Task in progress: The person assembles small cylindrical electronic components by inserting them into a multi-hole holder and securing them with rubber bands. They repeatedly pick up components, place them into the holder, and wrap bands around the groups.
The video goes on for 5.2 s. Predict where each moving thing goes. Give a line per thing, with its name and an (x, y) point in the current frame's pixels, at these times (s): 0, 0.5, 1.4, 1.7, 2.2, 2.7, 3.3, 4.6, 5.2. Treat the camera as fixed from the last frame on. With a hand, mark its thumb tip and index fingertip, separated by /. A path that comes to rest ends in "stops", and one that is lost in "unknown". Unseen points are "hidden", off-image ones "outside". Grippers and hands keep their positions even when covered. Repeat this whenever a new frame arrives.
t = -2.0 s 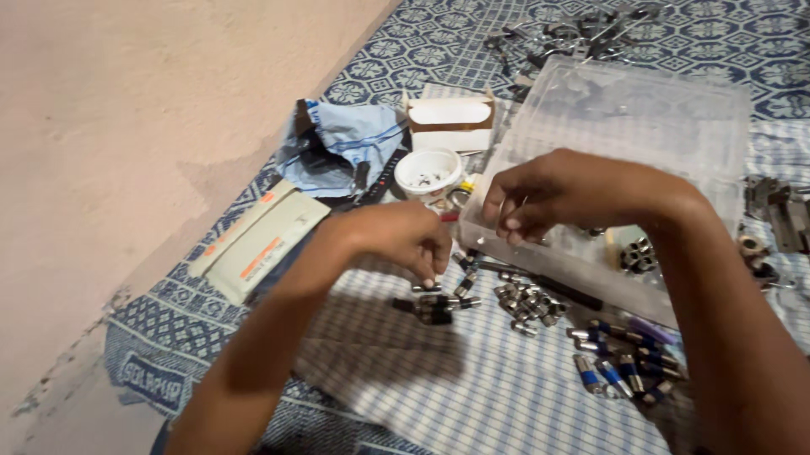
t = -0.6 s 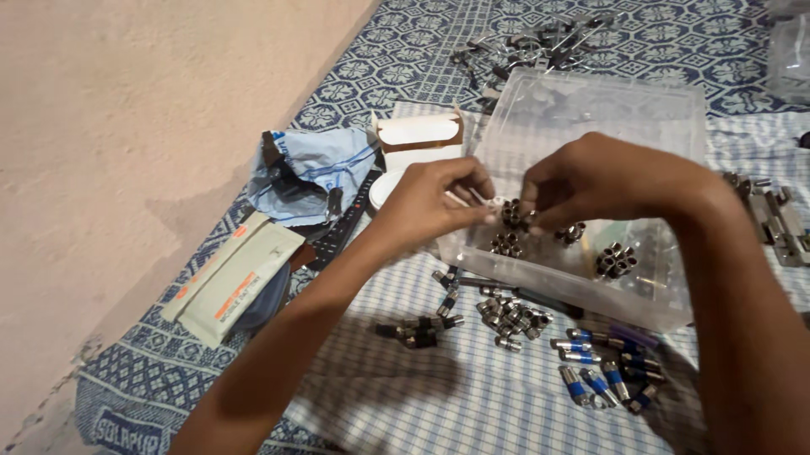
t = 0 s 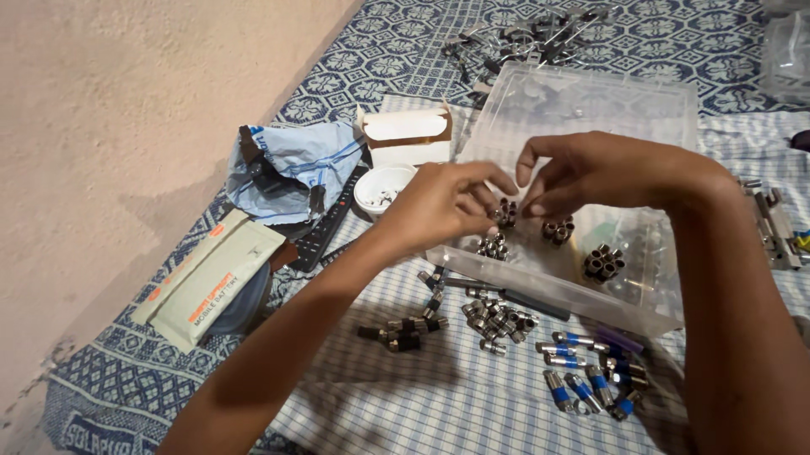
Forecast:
small silver metal connector: (492, 227) (509, 251) (504, 249) (505, 250) hidden hidden hidden hidden hidden
left hand: (487, 228)/(506, 201) (506, 253)/(519, 243) (499, 253)/(531, 239) (496, 254)/(530, 240) (460, 246)/(477, 223) (466, 251)/(483, 227) (465, 254)/(472, 224) (446, 198)/(447, 180) (366, 178)/(367, 167)
right hand: (530, 204)/(525, 185) (539, 210)/(535, 196) (535, 208)/(529, 196) (535, 212)/(530, 203) (527, 229)/(519, 226) (521, 256)/(508, 247) (518, 260)/(520, 253) (476, 185)/(475, 169) (445, 203)/(440, 192)

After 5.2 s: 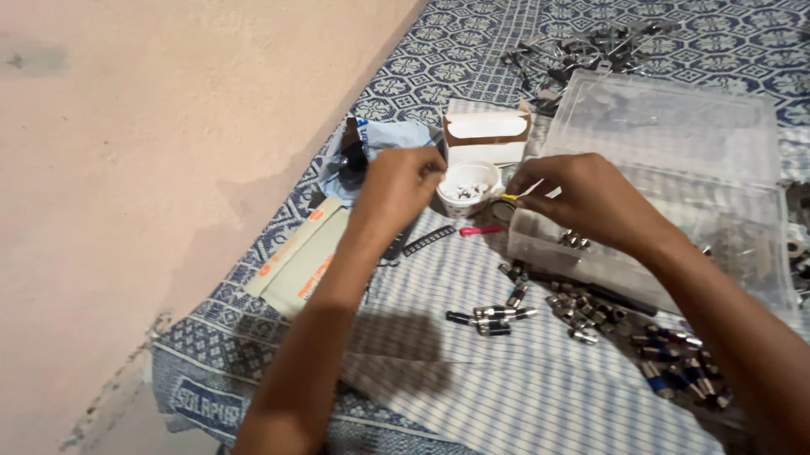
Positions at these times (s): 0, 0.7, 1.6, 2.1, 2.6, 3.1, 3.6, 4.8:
small white plastic cup: (467, 188) (457, 193) (452, 192) (433, 194) stops
thin yellow rubber band: hidden hidden (492, 198) (525, 210) (519, 200) (521, 183) (530, 165) (573, 178)
left hand: (441, 175)/(441, 165) (427, 197)/(427, 195) (421, 194)/(425, 193) (518, 214)/(520, 206) (505, 199)/(495, 189) (484, 190)/(475, 160) (519, 227)/(520, 203) (567, 180)/(570, 163)
right hand: (521, 201)/(514, 191) (515, 168)/(506, 158) (501, 206)/(499, 194) (537, 222)/(529, 217) (550, 210)/(541, 202) (558, 195)/(559, 194) (605, 110)/(556, 123) (590, 188)/(576, 150)

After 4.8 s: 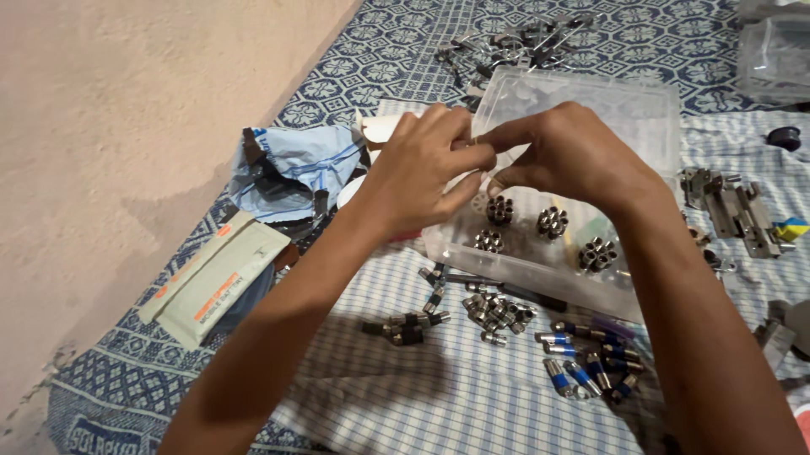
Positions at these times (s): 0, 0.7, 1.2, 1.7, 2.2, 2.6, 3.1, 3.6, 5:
thin yellow rubber band: (485, 177) (497, 198) (492, 211) (491, 211) hidden hidden hidden hidden hidden
left hand: (476, 179)/(478, 163) (470, 210)/(472, 202) (473, 219)/(474, 207) (480, 218)/(478, 202) (487, 214)/(500, 204) (483, 209)/(498, 206) (482, 214)/(497, 205) (484, 216)/(497, 206) (486, 214)/(491, 197)
right hand: (503, 185)/(489, 149) (524, 216)/(500, 188) (516, 218)/(492, 194) (511, 220)/(500, 199) (507, 220)/(502, 203) (500, 218)/(500, 203) (520, 213)/(502, 198) (518, 198)/(501, 189) (498, 212)/(499, 185)

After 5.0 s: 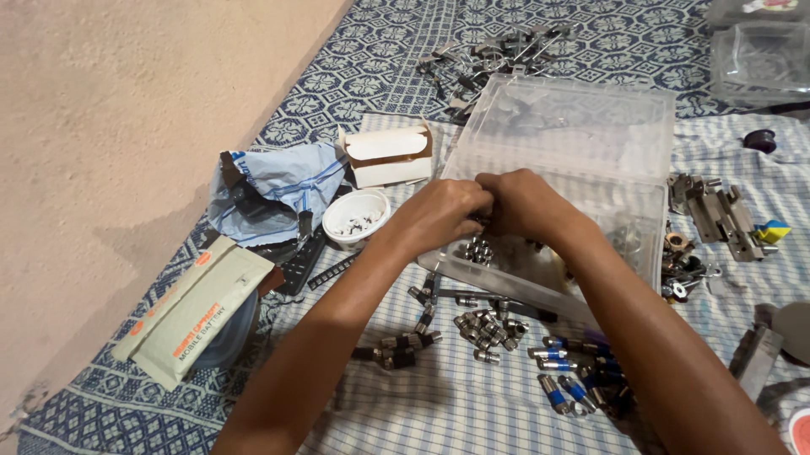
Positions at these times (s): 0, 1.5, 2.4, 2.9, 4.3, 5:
bundle of silver metal connectors: (483, 215) (473, 221) (467, 200) (461, 196) stops
small white cardboard box: (389, 155) (389, 155) (389, 155) (390, 162) (359, 170) (370, 161)
thin yellow rubber band: hidden hidden hidden hidden (401, 171) (490, 153)
left hand: (473, 229)/(478, 211) (457, 213)/(467, 196) (420, 177)/(419, 162) (375, 169)/(376, 164) (358, 147)/(373, 144) (472, 161)/(469, 156)
right hand: (486, 225)/(485, 198) (500, 204)/(485, 186) (474, 203)/(474, 172) (472, 165)/(470, 155) (418, 167)/(419, 163) (515, 156)/(512, 162)

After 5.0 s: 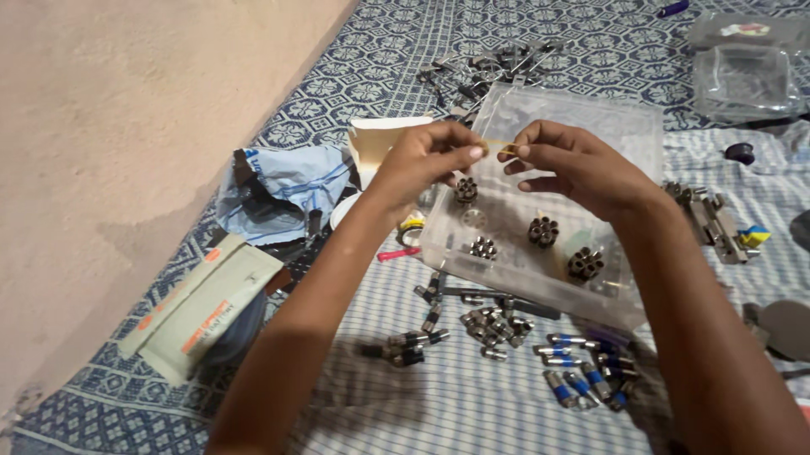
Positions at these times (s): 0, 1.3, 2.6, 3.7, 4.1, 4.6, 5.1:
thin yellow rubber band: (497, 147) (458, 172) (476, 142) (489, 190) (480, 228) (478, 244) (475, 247)
left hand: (481, 154)/(478, 150) (431, 164)/(418, 159) (451, 176)/(461, 163) (478, 194)/(491, 182) (430, 223)/(462, 226) (423, 236)/(462, 241) (425, 242)/(460, 248)
right hand: (521, 150)/(518, 156) (484, 185)/(479, 180) (494, 157)/(471, 104) (494, 200)/(485, 178) (500, 239)/(480, 213) (506, 258)/(479, 232) (499, 255)/(476, 242)

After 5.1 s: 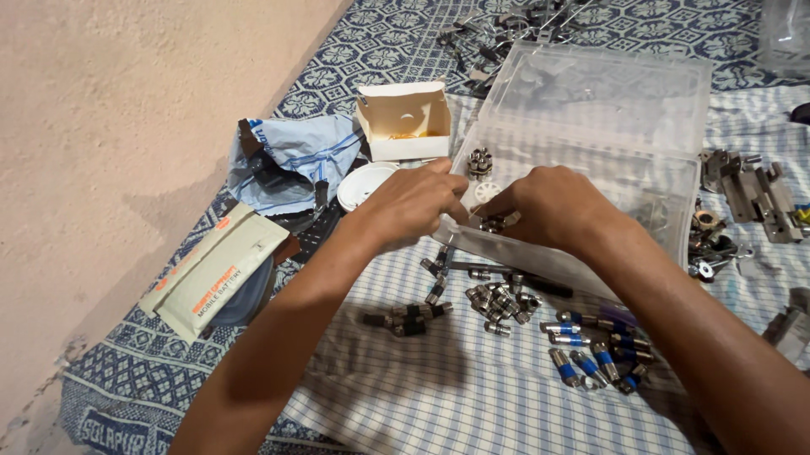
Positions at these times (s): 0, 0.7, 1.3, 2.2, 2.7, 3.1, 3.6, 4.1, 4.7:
bundle of silver metal connectors: (491, 222) (487, 223) (492, 223) (493, 218) (494, 215) (492, 215) (490, 214) (483, 209) (473, 184)
thin yellow rubber band: (483, 224) hidden hidden hidden hidden hidden (499, 206) hidden hidden
left hand: (430, 217)/(467, 225) (438, 225)/(466, 228) (449, 237)/(469, 233) (457, 244)/(488, 223) (457, 244)/(474, 231) (449, 242)/(474, 225) (446, 234)/(476, 214) (431, 219)/(454, 199) (436, 220)/(442, 197)
right hand: (508, 233)/(486, 219) (499, 237)/(485, 217) (505, 235)/(492, 215) (494, 224)/(503, 215) (489, 225)/(498, 210) (484, 228)/(495, 214) (500, 222)/(495, 194) (483, 226)/(487, 203) (505, 183)/(492, 163)

